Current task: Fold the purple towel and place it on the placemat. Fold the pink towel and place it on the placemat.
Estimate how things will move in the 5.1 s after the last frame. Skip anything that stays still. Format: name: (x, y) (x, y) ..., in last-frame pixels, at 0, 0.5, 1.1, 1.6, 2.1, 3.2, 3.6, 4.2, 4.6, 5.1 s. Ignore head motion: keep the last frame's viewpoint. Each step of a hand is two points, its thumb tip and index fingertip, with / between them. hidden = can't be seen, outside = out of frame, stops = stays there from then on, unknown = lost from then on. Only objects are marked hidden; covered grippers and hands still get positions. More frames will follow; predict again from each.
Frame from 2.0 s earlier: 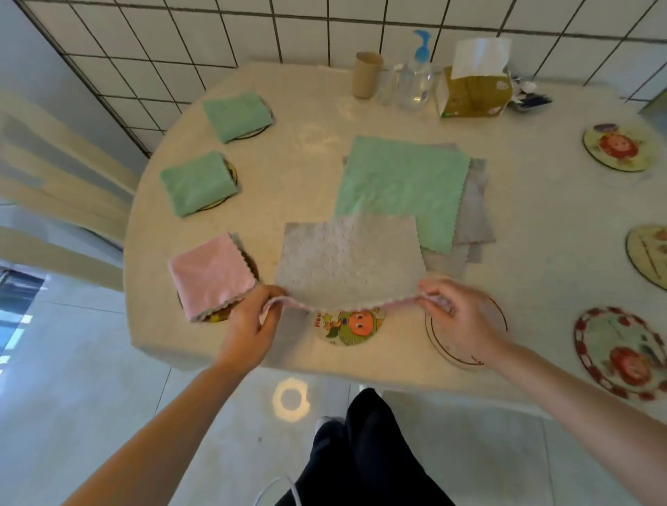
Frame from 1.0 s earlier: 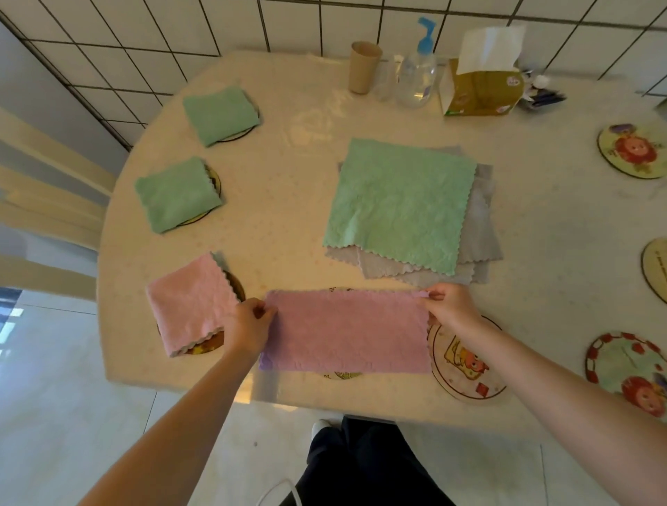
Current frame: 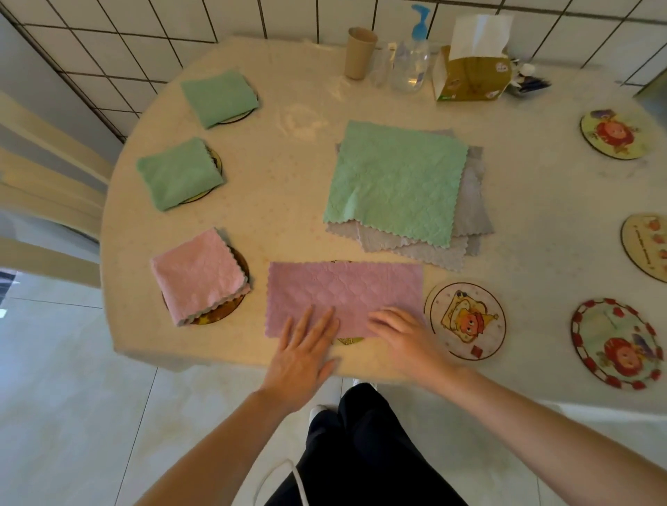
purple towel with gray reverse: (345, 297) (348, 302) (357, 305) (354, 313) (331, 310) (325, 315) (333, 306) (347, 297) (360, 299) (360, 299)
left hand: (337, 358)/(334, 320) (300, 359)/(284, 325) (380, 334)/(378, 308) (367, 348)/(378, 326) (310, 322)/(315, 321) (320, 338)/(279, 326) (302, 318)/(284, 323) (312, 297)/(292, 279) (357, 249)/(356, 220) (423, 228)/(399, 217)
right hand: (396, 348)/(371, 324) (440, 355)/(411, 334) (437, 314)/(416, 311) (400, 298)/(380, 298) (342, 275)/(335, 278) (344, 293)/(348, 275) (343, 280)/(345, 276) (381, 287)/(382, 281) (429, 236)/(430, 223) (441, 206)/(444, 212)

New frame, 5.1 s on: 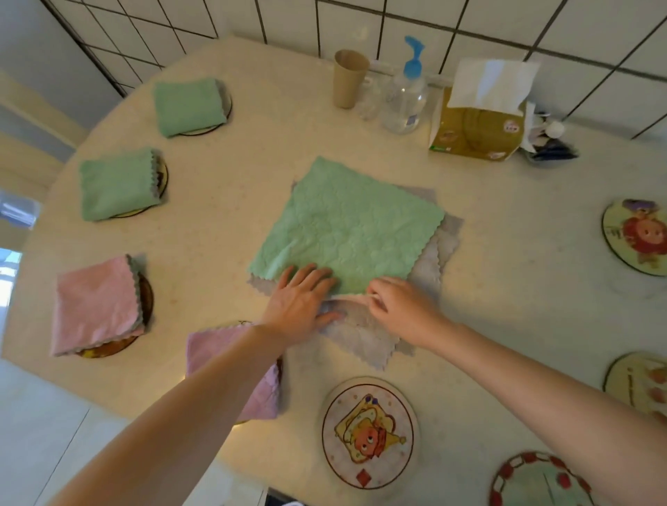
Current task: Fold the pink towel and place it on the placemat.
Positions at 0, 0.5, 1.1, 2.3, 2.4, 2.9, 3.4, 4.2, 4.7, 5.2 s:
pink towel with green reverse: (349, 230) (363, 194) (406, 339) (423, 435) (421, 428) (434, 443) (425, 437) (432, 465) outside (392, 493)
left hand: (342, 313)/(331, 287) (275, 211)/(291, 188) (321, 374)/(339, 354) (342, 412)/(340, 433) (343, 406)/(339, 423) (388, 460)/(377, 424) outside/(381, 468) outside/(487, 473) outside outside/(362, 504)
right hand: (367, 295)/(371, 301) (445, 179)/(440, 191) (543, 388)/(539, 406) (516, 410)/(512, 422) (515, 402)/(510, 412) (524, 425)/(524, 406) outside/(489, 488) outside/(535, 474) outside (430, 459)/(428, 463)

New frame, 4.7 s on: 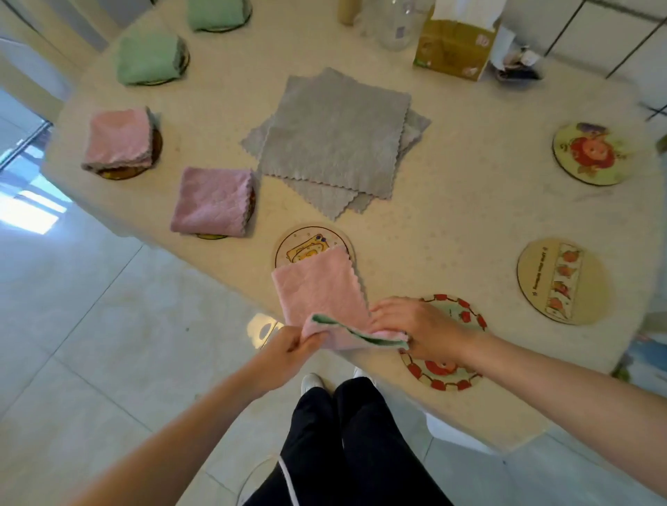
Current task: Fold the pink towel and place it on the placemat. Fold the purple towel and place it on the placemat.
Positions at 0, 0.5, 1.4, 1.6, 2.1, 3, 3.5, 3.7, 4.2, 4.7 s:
pink towel with green reverse: (328, 299) (322, 295) (317, 293) (317, 292) (318, 270) (312, 258) stops
purple towel with gray reverse: (336, 136) (336, 136) (336, 136) (336, 136) (336, 136) (335, 130) (339, 125) (340, 126) (358, 87) (464, 203)
left hand: (325, 334)/(305, 358) (295, 294)/(297, 298) (300, 316)/(286, 288) (295, 309)/(288, 279) (289, 268)/(285, 272) (293, 196)/(297, 170) (313, 175)/(319, 159) (280, 158)/(291, 153) (286, 66)/(299, 62) (406, 225)/(409, 216)
right hand: (394, 336)/(372, 330) (355, 270)/(355, 276) (341, 293)/(336, 263) (351, 292)/(346, 257) (347, 261)/(354, 249) (356, 184)/(363, 176) (359, 165)/(364, 155) (351, 161)/(365, 149) (434, 85)/(420, 74) (573, 243)/(557, 226)

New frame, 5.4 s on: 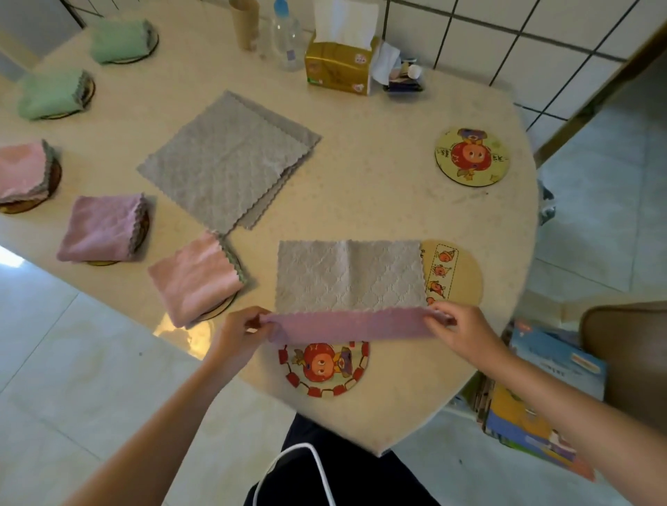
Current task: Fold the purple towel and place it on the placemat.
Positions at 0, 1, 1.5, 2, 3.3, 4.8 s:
purple towel with gray reverse: (351, 289) (352, 273) (351, 273) (350, 272) (331, 306) (335, 293)
left hand: (272, 327)/(276, 329) (279, 245)/(272, 249) (345, 329)/(340, 290) (309, 314)/(295, 278) (312, 323)/(300, 354) (307, 279)/(278, 275)
right hand: (425, 320)/(421, 322) (418, 247)/(417, 258) (406, 316)/(377, 294) (419, 305)/(403, 298) (364, 322)/(360, 322) (350, 276)/(353, 277)

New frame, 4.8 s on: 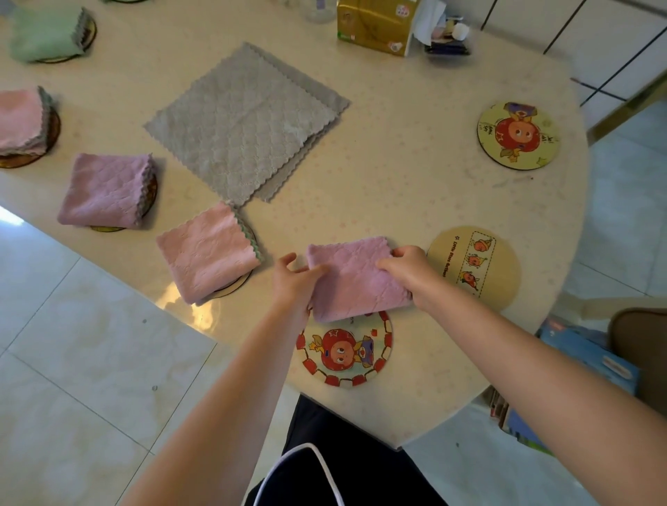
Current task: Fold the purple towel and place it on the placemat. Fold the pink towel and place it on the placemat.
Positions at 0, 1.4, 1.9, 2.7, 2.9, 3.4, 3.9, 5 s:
purple towel with gray reverse: (356, 278) (346, 328) stops
pink towel with gray reverse: (240, 123) (240, 123) (236, 116) (233, 101) (237, 103) (236, 95) (252, 73) (286, 171)
left hand: (332, 262)/(298, 255) (207, 203)/(216, 188) (193, 178)/(210, 170) (213, 162)/(211, 157) (204, 149)/(206, 149) (191, 132)/(196, 131) (163, 82)/(186, 71) (226, 125)/(224, 134)
right hand: (378, 261)/(380, 262) (294, 179)/(287, 174) (252, 200)/(246, 191) (250, 123)/(250, 125) (238, 110)/(240, 105) (238, 103)/(232, 100) (300, 78)/(284, 67) (351, 159)/(349, 159)

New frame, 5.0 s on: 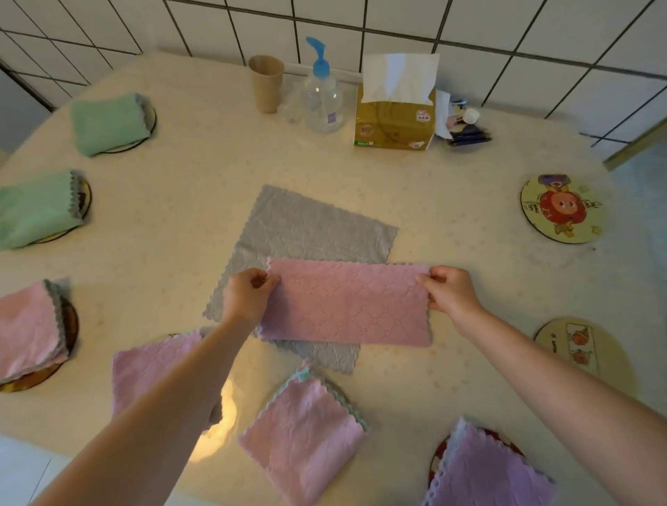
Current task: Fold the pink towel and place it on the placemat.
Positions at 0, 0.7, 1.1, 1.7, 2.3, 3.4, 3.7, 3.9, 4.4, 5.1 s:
pink towel with gray reverse: (346, 302) (348, 302) (346, 302) (461, 320) (495, 315) (480, 342) (467, 333) (454, 326) (446, 322) (450, 323)
left hand: (275, 274)/(273, 282) (280, 276)/(266, 276) (282, 270)/(278, 283) (400, 252)/(395, 248) (468, 379)/(476, 342) (470, 376)/(454, 391) (440, 333)/(430, 362) (421, 314)/(421, 327) (426, 336)/(424, 309) (418, 323)/(398, 302)
right hand: (418, 277)/(419, 281) (412, 276)/(428, 267) (409, 280)/(414, 286) (541, 335)/(566, 298) (517, 408)/(493, 376) (546, 387)/(527, 353) (486, 351)/(494, 364) (480, 313)/(496, 331) (464, 310)/(477, 280) (483, 319)/(485, 318)

